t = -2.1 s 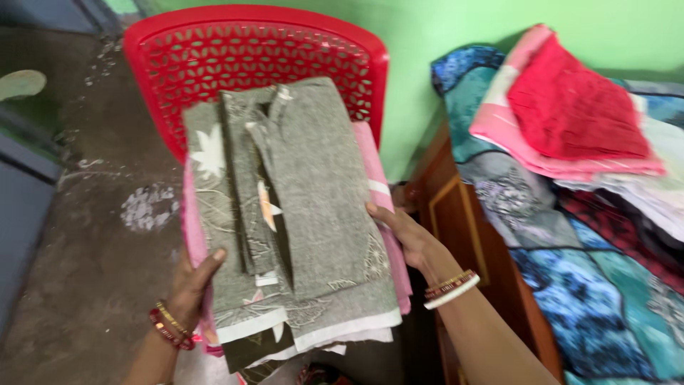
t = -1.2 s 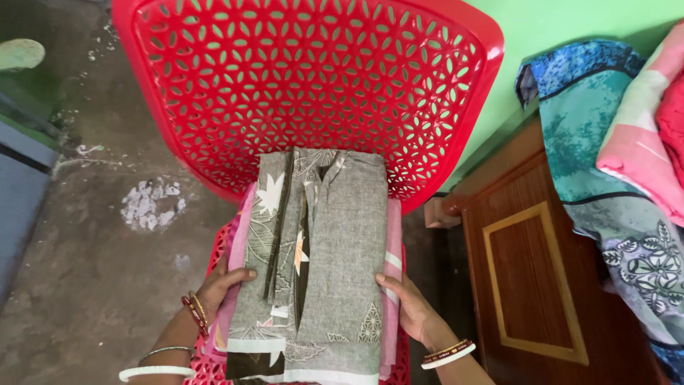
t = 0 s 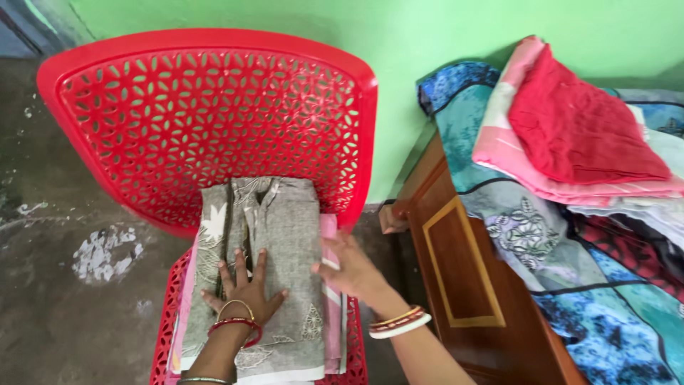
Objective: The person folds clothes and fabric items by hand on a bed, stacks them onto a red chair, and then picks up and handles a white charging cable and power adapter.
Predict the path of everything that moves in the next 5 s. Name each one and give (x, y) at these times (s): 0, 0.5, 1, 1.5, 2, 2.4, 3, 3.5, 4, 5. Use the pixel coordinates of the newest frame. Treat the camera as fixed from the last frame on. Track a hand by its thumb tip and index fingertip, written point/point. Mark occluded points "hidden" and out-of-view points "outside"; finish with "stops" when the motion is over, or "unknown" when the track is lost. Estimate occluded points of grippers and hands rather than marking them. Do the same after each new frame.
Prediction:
folded light blue jeans: (660, 187) (660, 187) (660, 187) (660, 187) (660, 187) (660, 187) outside outside outside outside
folded red and pink clothes: (572, 128) (572, 128) (572, 128) (572, 128) (572, 128) (572, 128) (587, 80) (601, 78) (629, 68) (629, 68)
left hand: (287, 296)/(263, 252) (537, 244)/(525, 180) (631, 263)/(597, 196) (644, 256)/(607, 189) (639, 254)/(602, 193) (593, 169)/(613, 125) (585, 136)/(594, 89) (579, 153)/(585, 90) (595, 183)/(600, 177) (593, 208)/(592, 181)
right hand: (316, 270)/(324, 241) (621, 176)/outside (637, 212)/outside (633, 204)/(680, 147) (630, 201)/(672, 149) (636, 201)/(683, 152) (640, 168)/(652, 148) outside outside (637, 183)/outside

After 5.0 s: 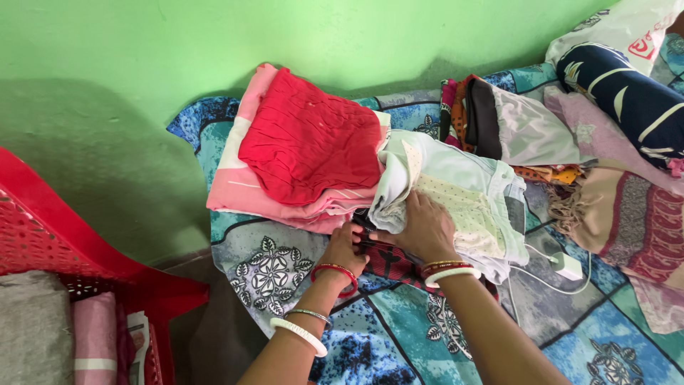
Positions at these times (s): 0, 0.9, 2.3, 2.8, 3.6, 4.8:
folded light blue jeans: (451, 203) (448, 211) (452, 210) (452, 217) (452, 178) outside
left hand: (366, 258)/(360, 231) (410, 188)/(399, 190) (415, 194)/(392, 157) (412, 191)/(412, 157) (389, 169)/(396, 100) outside
right hand: (374, 238)/(410, 188) (487, 224)/(516, 208) (516, 228)/(508, 242) (514, 218)/(512, 222) (539, 172)/(557, 146) outside

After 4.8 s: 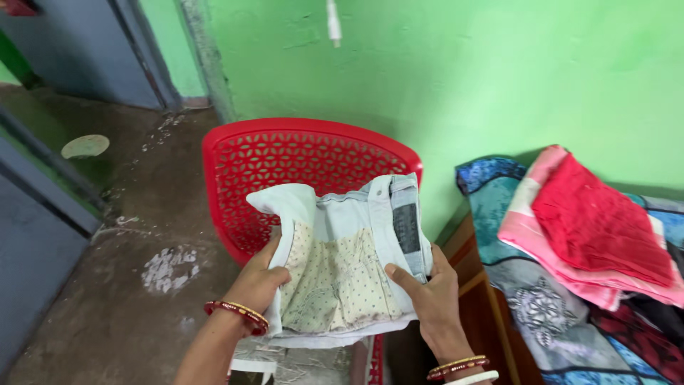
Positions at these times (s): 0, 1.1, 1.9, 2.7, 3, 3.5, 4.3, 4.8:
folded light blue jeans: (342, 267) (289, 310) (312, 238) stops
folded black garment: (660, 315) (660, 315) (660, 315) (660, 315) (660, 315) outside outside outside
left hand: (286, 277)/(295, 230) (305, 358)/(274, 306) (375, 281)/(351, 240) (614, 365)/(599, 304) (640, 379)/(623, 317) (621, 376)/(614, 314) (620, 374)/(609, 313) (613, 363)/(600, 309)
right hand: (389, 270)/(404, 242) (297, 319)/(301, 265) (384, 227)/(394, 195) (675, 316)/outside (633, 305)/outside (654, 285)/(679, 266) (682, 285)/outside (659, 289)/(668, 268)

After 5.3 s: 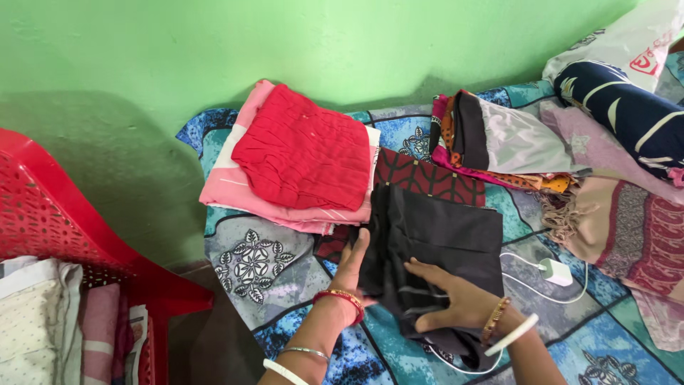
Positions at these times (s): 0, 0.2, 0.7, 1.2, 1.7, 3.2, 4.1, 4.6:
folded black garment: (436, 262) (429, 265) (438, 272) (434, 256) (166, 315) (66, 354) stops
folded maroon patterned cloth: (422, 180) (422, 180) (422, 180) (422, 180) (422, 180) (422, 180) (430, 220) (432, 214)
left hand: (353, 229)/(350, 250) (396, 251)/(348, 238) (392, 292)/(369, 255) (364, 303)/(341, 238) outside outside (394, 305)/(368, 256) (399, 288)/(378, 234)
right hand: (423, 314)/(415, 265) (454, 273)/(475, 242) (468, 290)/(518, 274) (451, 258)/(456, 236) (104, 316)/(91, 282) (128, 262)/(132, 220) (453, 232)/(493, 219) (473, 216)/(467, 224)

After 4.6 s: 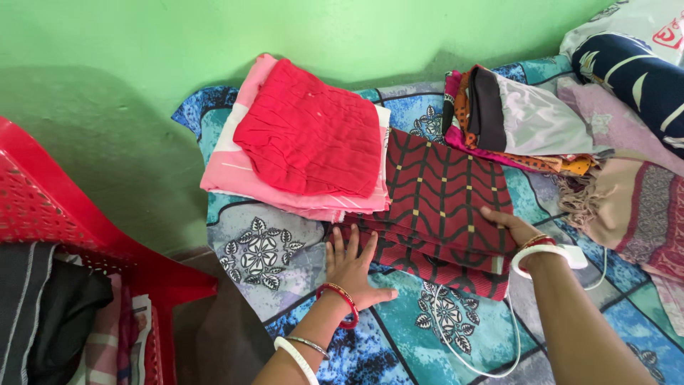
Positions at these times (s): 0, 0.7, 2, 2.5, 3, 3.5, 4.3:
folded maroon patterned cloth: (438, 209) (536, 184) outside outside outside outside outside
folded red and pink clothes: (305, 137) (305, 137) (305, 137) (305, 137) (305, 137) (305, 137) (320, 154)
left hand: (394, 296)/(372, 230) (420, 225)/(387, 206) outside outside outside outside (268, 294)/(246, 248)
right hand: (489, 212)/(481, 220) (622, 175)/(617, 126) outside outside outside outside/(7, 364) (253, 213)/(271, 149)

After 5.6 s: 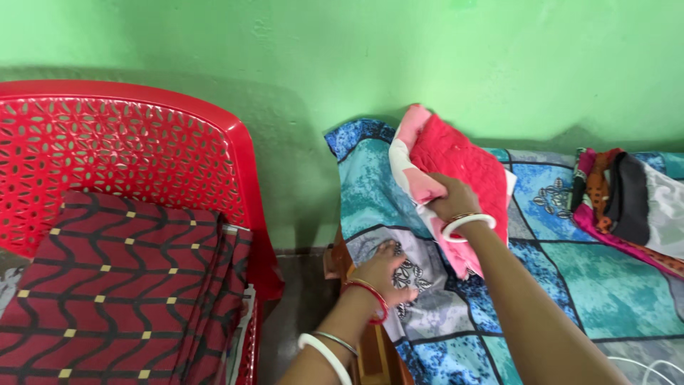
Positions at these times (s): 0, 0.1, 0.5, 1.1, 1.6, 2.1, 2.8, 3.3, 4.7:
folded red and pink clothes: (454, 182) (446, 194) (433, 254) (442, 261) (332, 250) (54, 329) (126, 342) (83, 351) (229, 255)
left hand: (413, 297)/(404, 252) (414, 254)/(395, 234) (404, 253)/(377, 245) (396, 282)/(375, 243) (320, 323)/(278, 287) outside outside outside/(131, 346) outside/(502, 319)
right hand: (427, 201)/(425, 176) (433, 217)/(428, 188) (464, 249)/(486, 215) (470, 267)/(469, 248) (389, 239)/(394, 189) (154, 273)/(126, 210) (146, 353)/(151, 277) (147, 346)/(148, 281) (568, 319)/(609, 295)

